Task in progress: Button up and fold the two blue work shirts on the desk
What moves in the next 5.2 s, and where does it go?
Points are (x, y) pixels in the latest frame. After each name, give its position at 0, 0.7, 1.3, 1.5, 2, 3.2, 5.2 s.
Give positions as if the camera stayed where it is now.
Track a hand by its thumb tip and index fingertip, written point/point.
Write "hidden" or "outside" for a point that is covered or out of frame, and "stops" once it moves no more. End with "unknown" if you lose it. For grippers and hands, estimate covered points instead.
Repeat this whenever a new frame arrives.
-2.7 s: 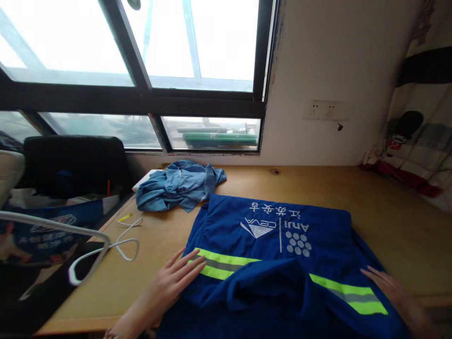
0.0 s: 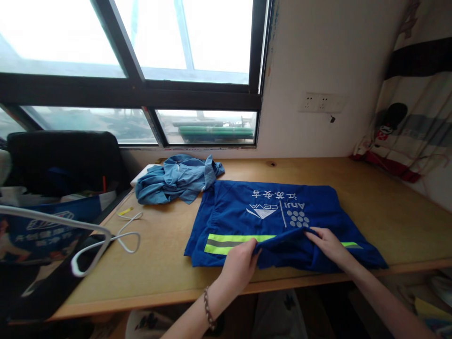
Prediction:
dark blue work shirt with white logo: (279, 223) (279, 219) (296, 228) (313, 229) (330, 226) (351, 197) (355, 201)
light blue work shirt: (178, 180) (178, 180) (178, 180) (178, 180) (178, 180) (178, 180) (242, 209)
left hand: (260, 249)/(258, 252) (282, 255)/(276, 226) (268, 252)/(277, 227) (263, 222)/(270, 204) (258, 221)/(266, 210) (258, 221)/(260, 215) (211, 197)/(196, 183)
right hand: (305, 232)/(298, 233) (283, 244)/(281, 224) (293, 272)/(289, 241) (301, 280)/(291, 245) (305, 243)/(304, 222) (317, 197)/(321, 192) (280, 187)/(295, 177)

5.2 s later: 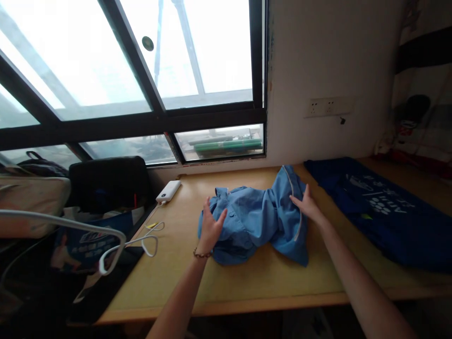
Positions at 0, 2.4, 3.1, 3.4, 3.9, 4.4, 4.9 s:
light blue work shirt: (254, 219) (250, 260) (264, 262) (265, 259) (263, 254) (264, 248) (265, 252)
left hand: (225, 209)/(211, 196) (233, 241)/(231, 230) (263, 217)/(265, 209) (250, 209)/(244, 201) (246, 204)/(248, 198) (258, 205)/(263, 200) (258, 210)/(266, 201)

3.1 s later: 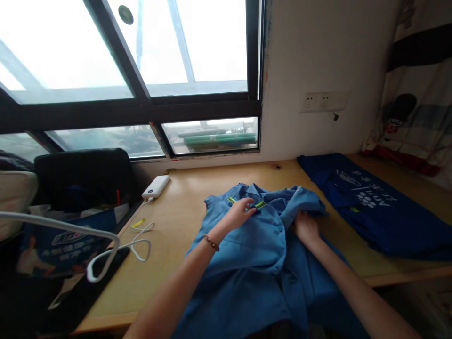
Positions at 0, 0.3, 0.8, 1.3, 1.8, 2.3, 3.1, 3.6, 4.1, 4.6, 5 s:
light blue work shirt: (258, 259) (259, 254) (257, 250) (258, 243) (258, 248) (259, 251) (259, 255) stops
left hand: (258, 213)/(259, 206) (244, 205)/(238, 197) (240, 200)/(242, 194) (252, 201)/(257, 196) (252, 206)/(260, 196) (254, 201)/(256, 200) (253, 199)/(252, 199) (253, 200)/(250, 203) (249, 201)/(245, 199) stops
right hand: (292, 221)/(296, 211) (277, 205)/(269, 199) (271, 194)/(273, 192) (259, 208)/(256, 204) (262, 192)/(261, 191) (255, 199)/(251, 199) (257, 199)/(255, 200) (253, 202)/(254, 203) (250, 204)/(252, 201) (249, 203)/(253, 201) (253, 198)/(255, 202)

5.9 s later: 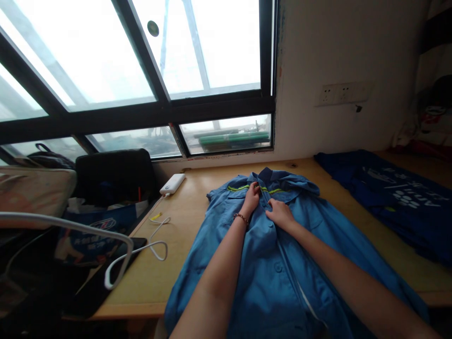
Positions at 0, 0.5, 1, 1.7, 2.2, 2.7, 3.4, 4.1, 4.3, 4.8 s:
left hand: (261, 192)/(260, 183) (262, 192)/(262, 184) (265, 209)/(265, 209) (267, 207)/(263, 206) (266, 206)/(263, 206) (266, 206)/(263, 205) (267, 205)/(263, 207) (268, 210)/(261, 203) (269, 210)/(262, 204) (267, 204)/(265, 197)
right hand: (268, 210)/(268, 206) (276, 201)/(272, 198) (272, 201)/(267, 200) (273, 200)/(267, 203) (272, 203)/(269, 210) (272, 205)/(268, 207) (268, 209)/(269, 209) (269, 204)/(270, 207) (269, 203)/(272, 208) (270, 214)/(270, 208)

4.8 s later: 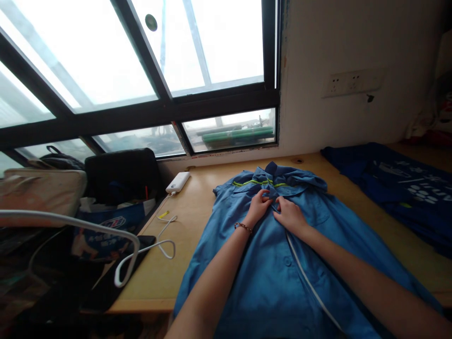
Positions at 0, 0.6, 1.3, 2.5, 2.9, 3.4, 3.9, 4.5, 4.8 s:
light blue work shirt: (286, 245) (279, 235) (278, 238) (274, 241) (274, 242) (274, 240) (274, 235) (278, 218) (276, 221)
left hand: (273, 201)/(271, 194) (267, 193)/(266, 184) (273, 221)/(273, 217) (269, 215)/(266, 217) (268, 216)/(262, 212) (270, 217)/(264, 211) (269, 209)/(266, 202) (270, 195)/(268, 188) (275, 206)/(266, 189)
right hand: (276, 212)/(276, 206) (274, 217)/(277, 218) unknown

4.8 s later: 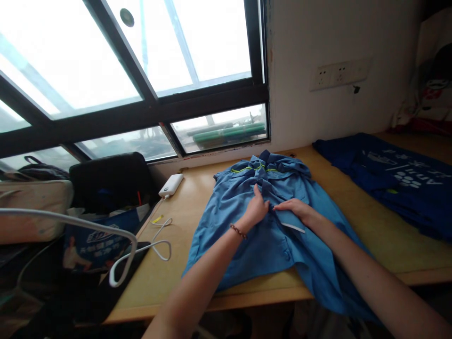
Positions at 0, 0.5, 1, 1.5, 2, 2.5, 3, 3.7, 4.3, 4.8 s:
light blue work shirt: (270, 217) (267, 215) (267, 216) (268, 216) (268, 216) (268, 216) (267, 216) (267, 216) (264, 203) (263, 199)
left hand: (269, 202)/(259, 186) (275, 225)/(277, 219) (273, 220)/(266, 223) (272, 217)/(268, 216) (272, 215)/(269, 217) (270, 216)/(263, 214) (270, 215)/(261, 211) (271, 217)/(265, 211) (263, 201)/(259, 197) (262, 196)/(258, 193)
right hand: (276, 208)/(274, 209) (276, 205)/(274, 209) (275, 213)/(271, 214) (275, 214)/(272, 213) (273, 216)/(274, 216) (271, 221)/(271, 218) (267, 216)/(271, 215) (269, 211)/(278, 218) (274, 215)/(278, 211) (280, 198)/(277, 199)

